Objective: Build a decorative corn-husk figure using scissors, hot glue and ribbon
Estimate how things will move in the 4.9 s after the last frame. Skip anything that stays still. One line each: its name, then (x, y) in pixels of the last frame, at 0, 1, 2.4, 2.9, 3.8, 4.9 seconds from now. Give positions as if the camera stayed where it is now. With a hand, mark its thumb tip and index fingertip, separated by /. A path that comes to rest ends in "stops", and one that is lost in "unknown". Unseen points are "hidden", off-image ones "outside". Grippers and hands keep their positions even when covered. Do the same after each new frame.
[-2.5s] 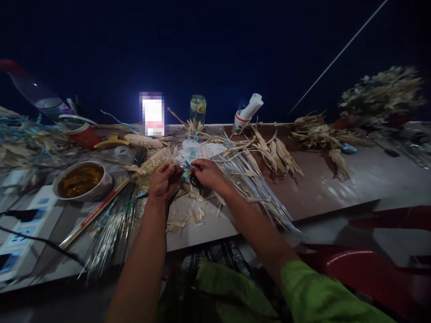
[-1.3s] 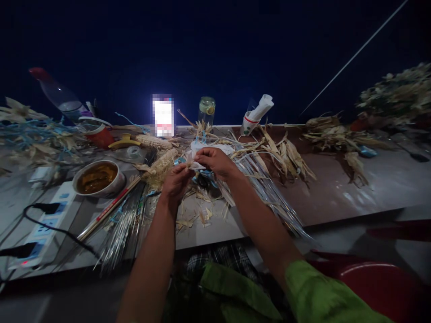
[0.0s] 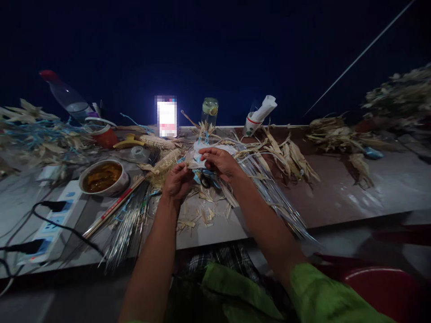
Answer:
pale corn-husk flower: (193, 161) (183, 159) (190, 159) stops
right hand: (203, 156)/(200, 154) (231, 159)/(228, 159) (202, 153)/(198, 155) (192, 157)/(191, 156) (193, 155)/(193, 157) (197, 157)/(196, 159)

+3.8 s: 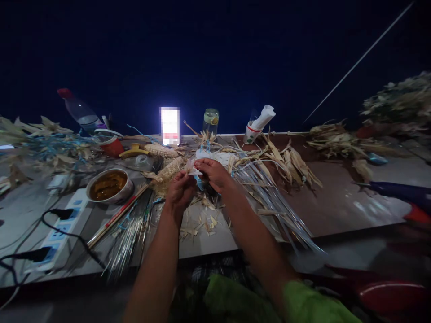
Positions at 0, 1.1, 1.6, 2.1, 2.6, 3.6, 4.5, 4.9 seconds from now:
blue hot glue gun: (407, 197) (407, 197) (407, 197) (407, 197) (347, 206) (259, 162) (237, 150) (227, 160)
right hand: (195, 164)/(195, 165) (199, 166)/(198, 167) (201, 164)/(200, 163) (242, 183)/(235, 176) (355, 241)/(357, 235) (265, 186)/(253, 178) (235, 161)/(228, 158) (224, 174)/(219, 168)

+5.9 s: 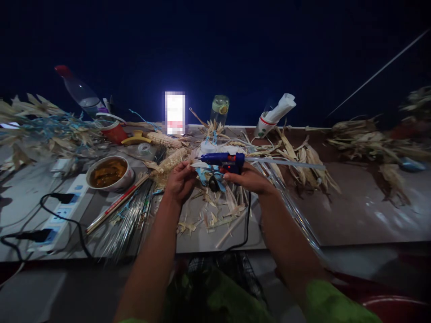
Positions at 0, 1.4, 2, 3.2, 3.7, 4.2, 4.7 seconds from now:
pale corn-husk flower: (192, 158) (192, 160) (192, 160) (188, 158) (187, 158) (200, 161) (201, 163)
blue hot glue gun: (228, 162) (224, 165) (228, 161) (223, 165) (231, 156) (234, 144) (227, 147)
left hand: (193, 168)/(188, 165) (191, 167)/(187, 165) (192, 168)/(187, 165) (191, 167)/(185, 168) (189, 167)/(184, 168) (198, 171)/(197, 168) (199, 170)/(199, 167)
right hand: (223, 176)/(220, 170) (221, 179)/(222, 177) (223, 174)/(224, 173) (219, 179)/(219, 178) (224, 170)/(221, 165) (221, 156)/(222, 151) (216, 160)/(214, 155)

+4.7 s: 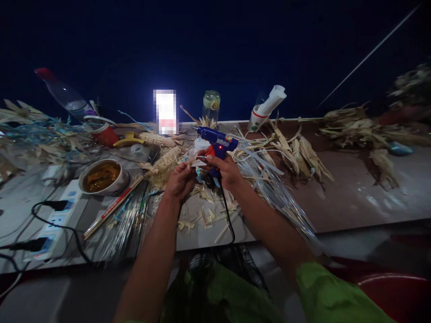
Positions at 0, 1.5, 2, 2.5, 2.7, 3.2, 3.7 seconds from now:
pale corn-husk flower: (195, 161) (181, 154) (179, 153) (187, 154) (190, 153) (189, 154) (194, 154)
blue hot glue gun: (218, 144) (289, 149) (276, 156) (249, 150) (238, 148) (223, 143) (215, 147)
left hand: (193, 168)/(193, 165) (185, 163)/(181, 163) (183, 163)/(179, 164) (189, 164)/(186, 162) (191, 165)/(188, 162) (190, 164)/(186, 163) (194, 165)/(191, 164)
right hand: (208, 157)/(207, 152) (277, 160)/(272, 158) (268, 170)/(275, 158) unknown

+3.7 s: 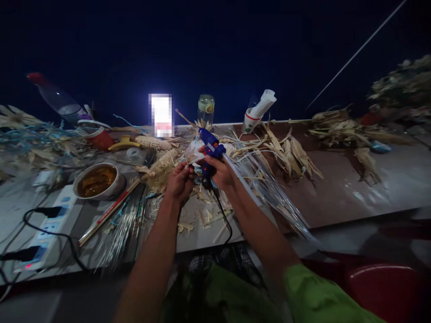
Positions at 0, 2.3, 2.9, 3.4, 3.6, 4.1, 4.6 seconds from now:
pale corn-husk flower: (191, 156) (175, 154) stops
blue hot glue gun: (211, 149) hidden (217, 159) (257, 169) (278, 170) (288, 176) (298, 174)
left hand: (191, 168)/(188, 167) (182, 163)/(179, 163) stops

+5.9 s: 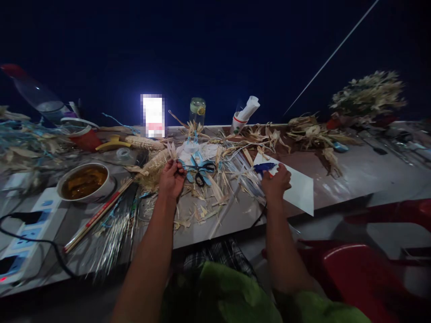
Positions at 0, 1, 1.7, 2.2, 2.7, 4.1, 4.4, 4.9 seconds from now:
pale corn-husk flower: (172, 152) (180, 155) (181, 155) (169, 150) (166, 150) (159, 152) (168, 152) (173, 159)
left hand: (178, 162)/(175, 162) (185, 164)/(180, 163) (184, 163)/(181, 161) (173, 161)/(170, 161) (171, 160)/(169, 161) (166, 159)/(166, 162) (173, 161)/(170, 163) (177, 164)/(175, 160)
right hand: (265, 173)/(278, 165) (184, 163)/(183, 161) (187, 162)/(187, 163) (194, 157)/(190, 154) (206, 161)/(203, 162) (185, 153)/(181, 151) (194, 156)/(188, 156) (177, 160)/(176, 161)

